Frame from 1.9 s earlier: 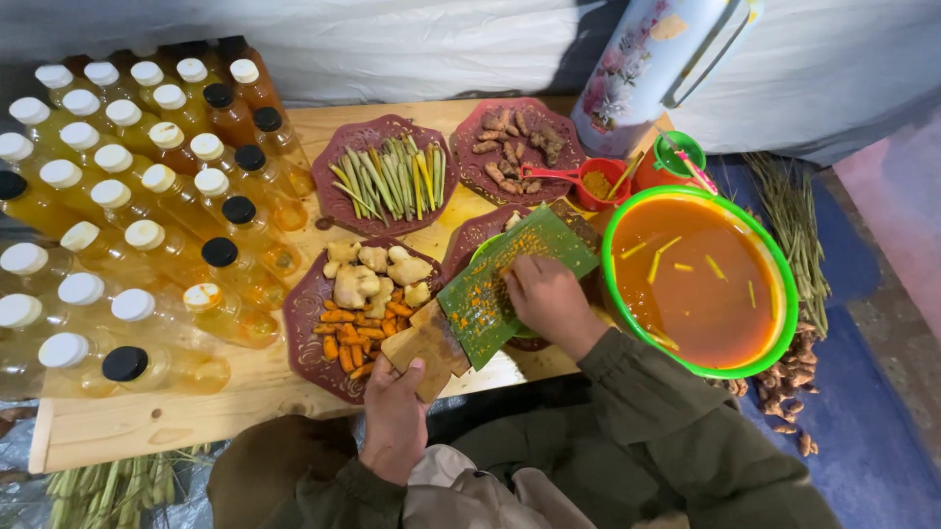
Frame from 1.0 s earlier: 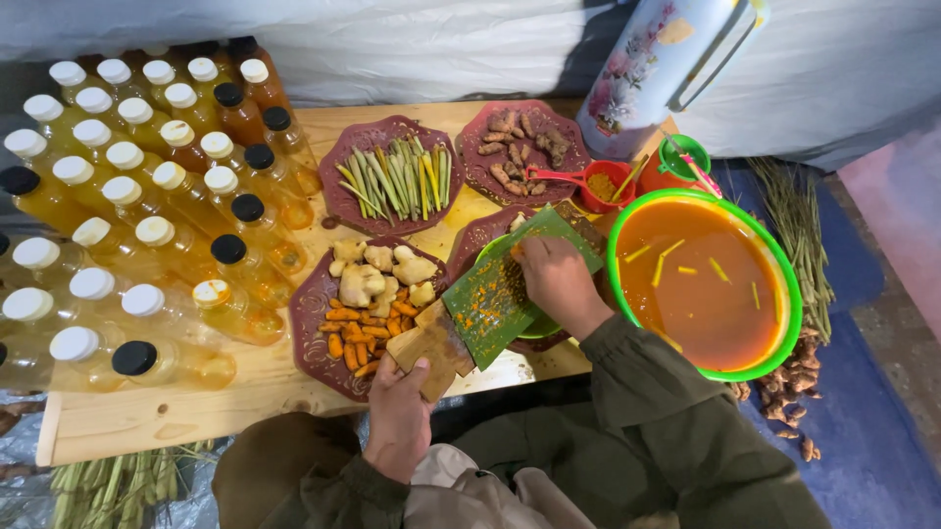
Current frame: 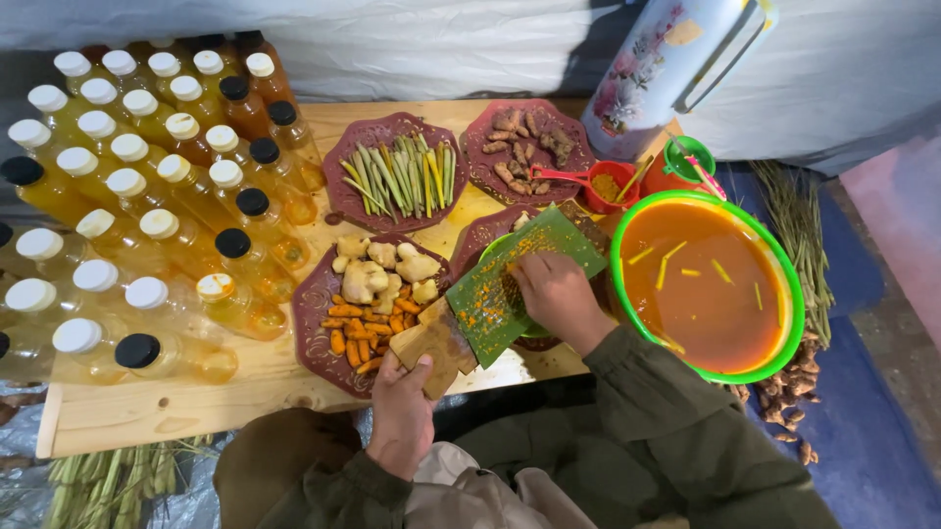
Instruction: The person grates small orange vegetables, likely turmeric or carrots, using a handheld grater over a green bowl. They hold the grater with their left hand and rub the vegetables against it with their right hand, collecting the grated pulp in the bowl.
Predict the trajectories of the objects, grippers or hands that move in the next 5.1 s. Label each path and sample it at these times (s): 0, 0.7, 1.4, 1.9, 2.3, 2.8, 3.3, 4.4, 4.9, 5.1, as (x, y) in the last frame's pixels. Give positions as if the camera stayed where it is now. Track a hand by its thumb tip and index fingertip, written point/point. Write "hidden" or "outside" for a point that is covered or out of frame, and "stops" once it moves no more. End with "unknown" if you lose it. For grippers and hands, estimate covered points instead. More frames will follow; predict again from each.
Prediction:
small orange turmeric piece: (513, 267) (540, 254) (513, 276) (532, 274) (514, 293) (525, 270) (559, 250) (506, 284) (500, 274) (540, 247)
right hand: (513, 268)/(527, 279) (545, 262)/(555, 268) (520, 275)/(520, 277) (533, 281)/(550, 295) (517, 298)/(532, 302) (527, 275)/(539, 290) (549, 254)/(558, 247) (511, 289)/(527, 297) (506, 292)/(508, 294) (546, 254)/(551, 251)

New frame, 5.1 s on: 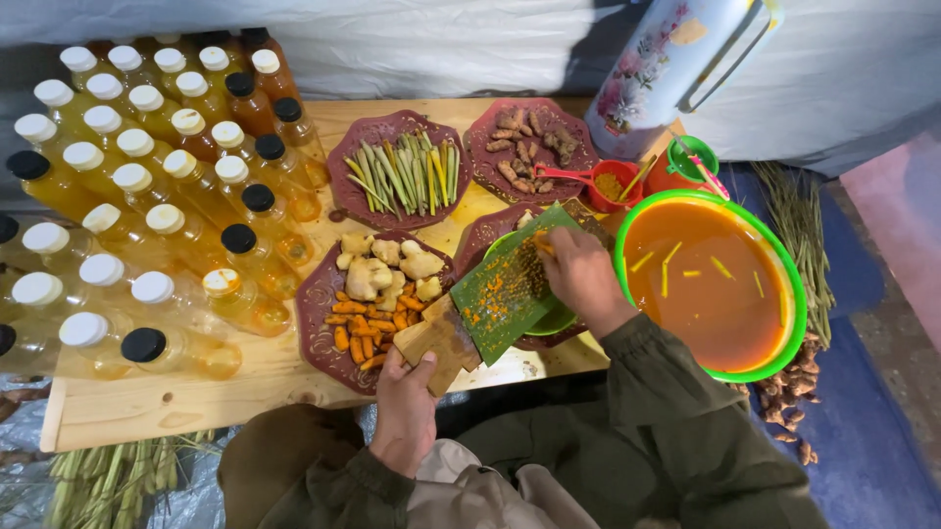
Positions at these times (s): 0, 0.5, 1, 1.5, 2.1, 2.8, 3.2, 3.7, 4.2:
small orange turmeric piece: (544, 245) (551, 250) (546, 252) (531, 247) (542, 232) (503, 263) (546, 238) (573, 247) (564, 260)
right hand: (549, 253)/(554, 249) (543, 248)/(550, 253) (546, 251)/(553, 250) (539, 251)/(546, 254) (545, 231)/(556, 232) (508, 264)/(517, 270) (549, 243)/(560, 239) (569, 253)/(587, 253) (570, 261)/(582, 262)

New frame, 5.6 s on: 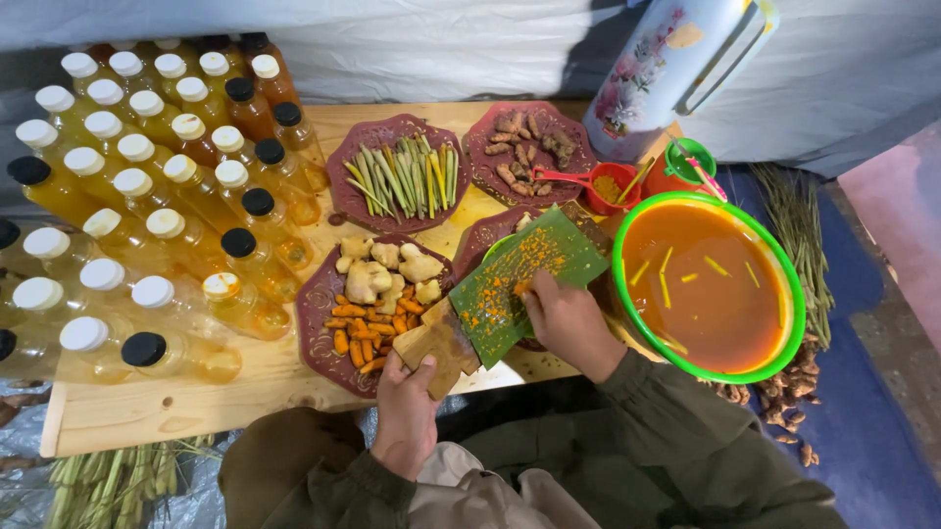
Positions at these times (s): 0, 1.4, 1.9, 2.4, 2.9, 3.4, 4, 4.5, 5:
small orange turmeric piece: (522, 288) (552, 241) (524, 262) (511, 268) (500, 270) (518, 262) (528, 274) (547, 271) (570, 243)
right hand: (527, 295)/(539, 296) (554, 242)/(563, 239) (526, 262)/(537, 261) (517, 273)/(529, 271) (506, 275)/(517, 277) (519, 267)/(536, 269) (532, 283)/(541, 277) (556, 275)/(566, 275) (578, 245)/(585, 241)

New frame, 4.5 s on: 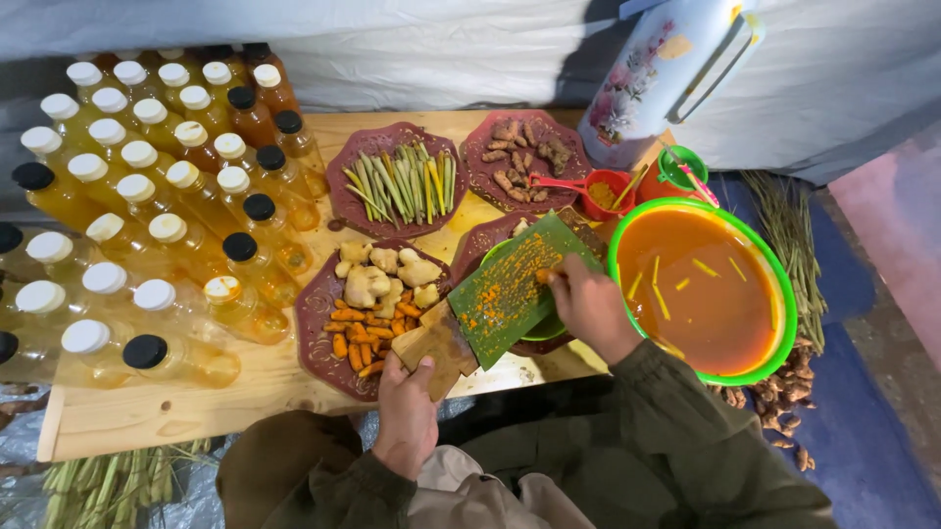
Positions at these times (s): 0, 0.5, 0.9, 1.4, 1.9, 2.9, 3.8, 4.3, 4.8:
small orange turmeric piece: (545, 275) (568, 247) (518, 291) (525, 275) (537, 263) (522, 291) (558, 275) (568, 266) (518, 306)
right hand: (554, 279)/(565, 278) (576, 249)/(583, 246) (523, 295)/(536, 293) (531, 275)/(544, 276) (542, 262)/(553, 265) (530, 290)/(541, 294) (566, 276)/(569, 287) (570, 274)/(573, 264) (522, 316)/(522, 311)

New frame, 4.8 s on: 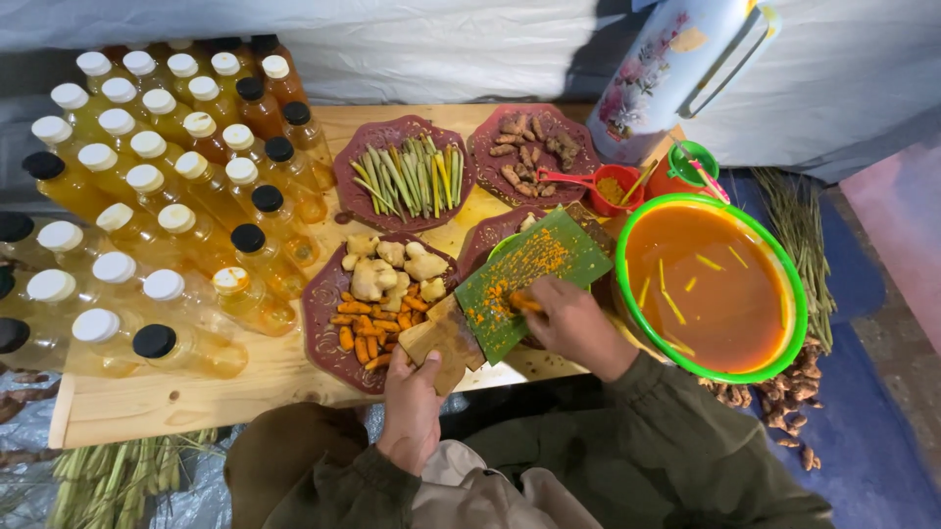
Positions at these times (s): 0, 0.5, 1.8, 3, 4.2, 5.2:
small orange turmeric piece: (523, 301) (538, 285) (526, 272) (542, 299) (546, 293) (557, 267)
right hand: (527, 311)/(528, 307) (544, 292)/(549, 293) (535, 279)/(526, 274) (546, 307)/(547, 302) (546, 298)/(556, 301) (553, 275)/(566, 268)

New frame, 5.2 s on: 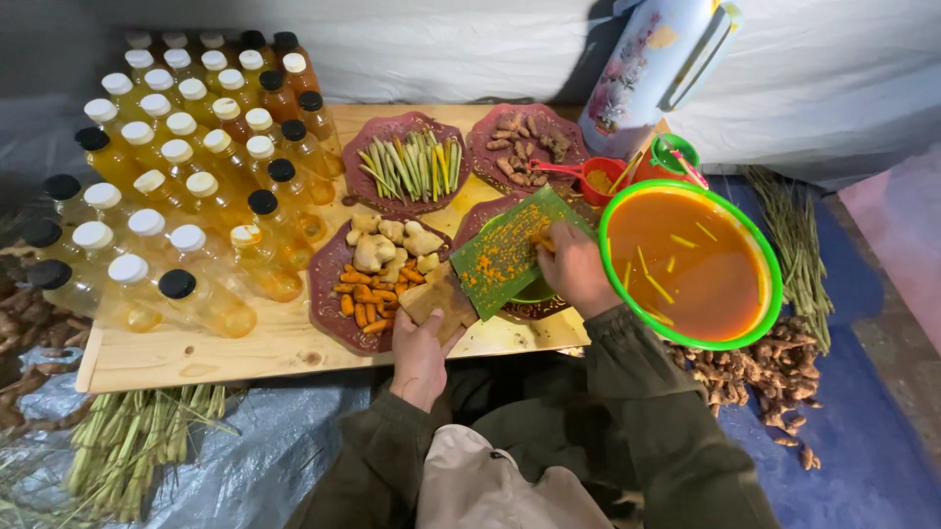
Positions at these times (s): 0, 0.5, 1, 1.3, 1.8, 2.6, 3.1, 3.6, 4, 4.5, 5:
small orange turmeric piece: (544, 241) (555, 221) (550, 230) (549, 229) (546, 229) (547, 230) (539, 233) (555, 219) (500, 265) (515, 256) (526, 245)
left hand: (438, 305)/(422, 291) (440, 306)/(423, 292) (439, 309)/(427, 295) (441, 306)/(427, 291) (421, 362)/(428, 370) (473, 471)/(483, 468) (439, 310)/(441, 319) (440, 311)/(441, 318) (440, 309)/(439, 322) (438, 309)/(435, 313) (475, 324)/(468, 283)
right hand: (540, 249)/(552, 242) (551, 230)/(558, 219) (542, 240)/(547, 228) (543, 239)/(552, 230) (550, 238)/(552, 232) (550, 240)/(556, 234) (539, 240)/(544, 239) (567, 226)/(559, 210) (518, 261)/(504, 267) (534, 254)/(516, 247) (527, 246)/(525, 237)

